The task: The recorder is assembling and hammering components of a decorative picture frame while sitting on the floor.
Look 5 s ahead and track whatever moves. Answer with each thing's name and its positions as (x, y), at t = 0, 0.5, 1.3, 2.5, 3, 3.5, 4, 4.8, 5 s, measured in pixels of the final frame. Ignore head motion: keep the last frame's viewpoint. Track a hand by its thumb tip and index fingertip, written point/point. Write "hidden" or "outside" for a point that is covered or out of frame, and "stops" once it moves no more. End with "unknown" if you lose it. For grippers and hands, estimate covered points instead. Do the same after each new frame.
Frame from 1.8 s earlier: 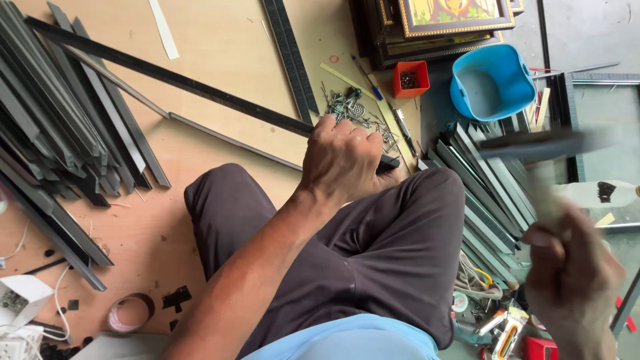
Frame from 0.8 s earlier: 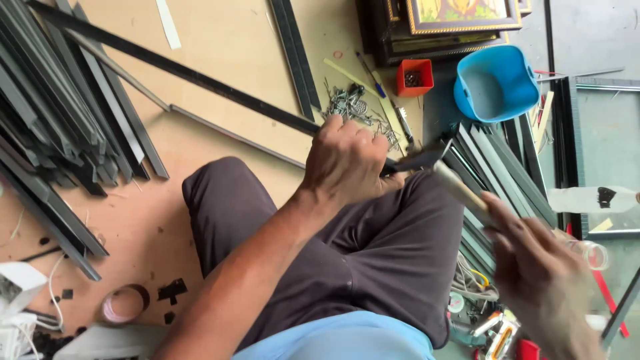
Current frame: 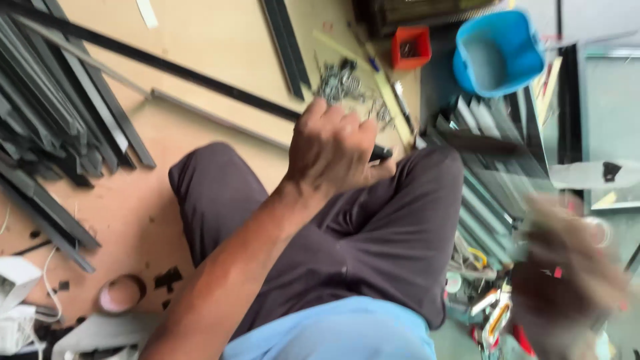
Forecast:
wooden-handled hammer: (510, 185) (506, 172) (419, 193) (375, 205) stops
black rectangular picture frame: (195, 78) (191, 65) (203, 65) (217, 65) (218, 64) (205, 71) (212, 74) stops
left hand: (404, 146)/(352, 138) (405, 152)/(353, 140) (385, 137)/(372, 115) (365, 140)/(377, 128) (371, 144)/(378, 131) (355, 145)/(369, 131) (364, 154)/(380, 137) (363, 150)/(378, 136) (365, 146)/(379, 135)
right hand: (529, 226)/(517, 198) (505, 212)/(501, 177) (434, 229)/(441, 210) (399, 107)/(403, 96) (392, 109)/(400, 97) (489, 51)/(502, 36) (400, 97)/(402, 90) (419, 80)/(423, 81) (422, 87)/(416, 83)

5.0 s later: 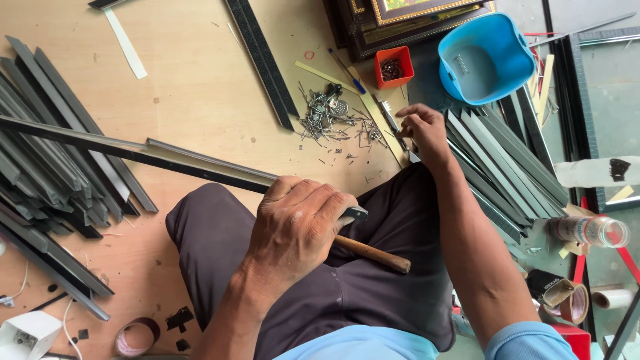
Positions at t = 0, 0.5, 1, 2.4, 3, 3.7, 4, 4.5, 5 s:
wooden-handled hammer: (364, 251) (364, 251) (364, 251) (364, 251) (364, 251) (364, 251) (344, 251) (419, 237) (499, 235)
black rectangular picture frame: (172, 165) (169, 167) (171, 165) (159, 151) (166, 155) (174, 154) (170, 149) (169, 146) (164, 146)
left hand: (337, 208)/(349, 198) (339, 209)/(347, 198) (346, 216)/(349, 196) (340, 194)/(347, 187) (342, 199)/(347, 192) (371, 222)/(342, 188) (378, 219)/(334, 194) (391, 207)/(332, 196) (385, 190)/(337, 184)
right hand: (406, 118)/(400, 114) (399, 123)/(390, 119) (412, 119)/(402, 117) (372, 197)/(371, 195) (370, 201)/(365, 201) (384, 220)/(398, 183) (353, 258)/(353, 243) (438, 253)/(433, 238) (504, 264)/(509, 230)

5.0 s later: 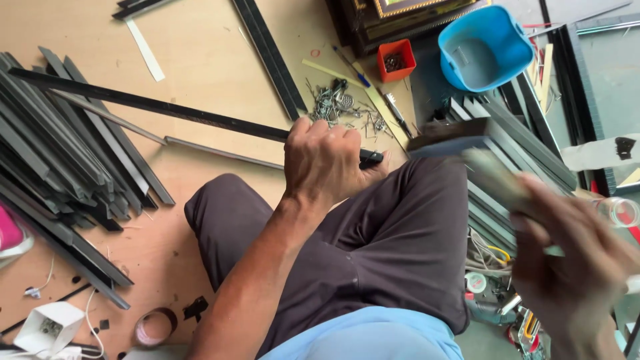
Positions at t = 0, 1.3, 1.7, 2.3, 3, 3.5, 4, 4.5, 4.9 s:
wooden-handled hammer: (495, 175) (558, 184) (431, 164) (430, 172) (350, 240) (361, 237) stops
black rectangular picture frame: (195, 115) (190, 118) (183, 104) (191, 116) (252, 76) (294, 104) (271, 103) (207, 126) (185, 132)
left hand: (392, 151)/(347, 152) (393, 154)/(344, 156) (394, 156)/(343, 161) (397, 158)/(347, 162) (217, 26)/(208, 45) (25, 121)/(58, 135) (146, 135)/(173, 133) (299, 159)/(286, 130) (346, 155)/(345, 125)
right hand: (503, 207)/(504, 173) (490, 223)/(464, 185) (491, 212)/(467, 175) (484, 212)/(471, 176) (353, 243)/(349, 230) (591, 149)/(564, 113) (500, 156)/(501, 142) (359, 166)/(365, 145) (352, 163)/(357, 132)

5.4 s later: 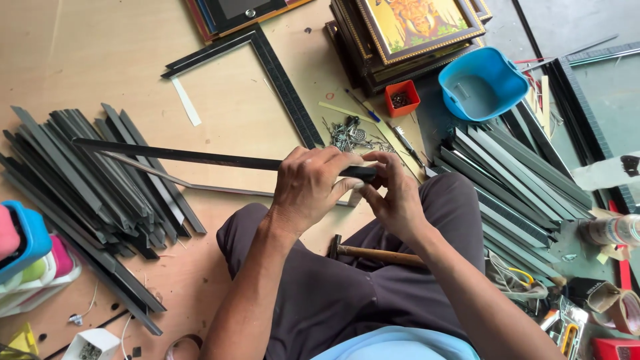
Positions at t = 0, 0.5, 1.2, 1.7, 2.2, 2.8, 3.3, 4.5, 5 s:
black rectangular picture frame: (228, 161) (229, 157) (220, 163) hidden hidden (206, 189) (212, 190) hidden hidden
left hand: (360, 182)/(361, 153) (362, 185)/(362, 165) (353, 188)/(356, 172) unknown
right hand: (357, 185)/(367, 158) (372, 189)/(370, 157) (375, 179)/(367, 160) unknown

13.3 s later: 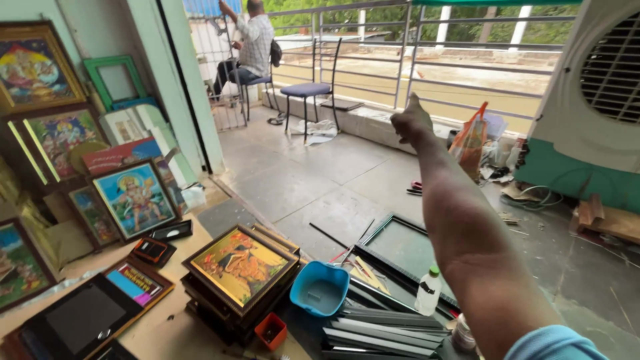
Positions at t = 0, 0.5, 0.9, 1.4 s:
right hand: (396, 121)/(413, 96) (321, 229)/(310, 225) outside outside

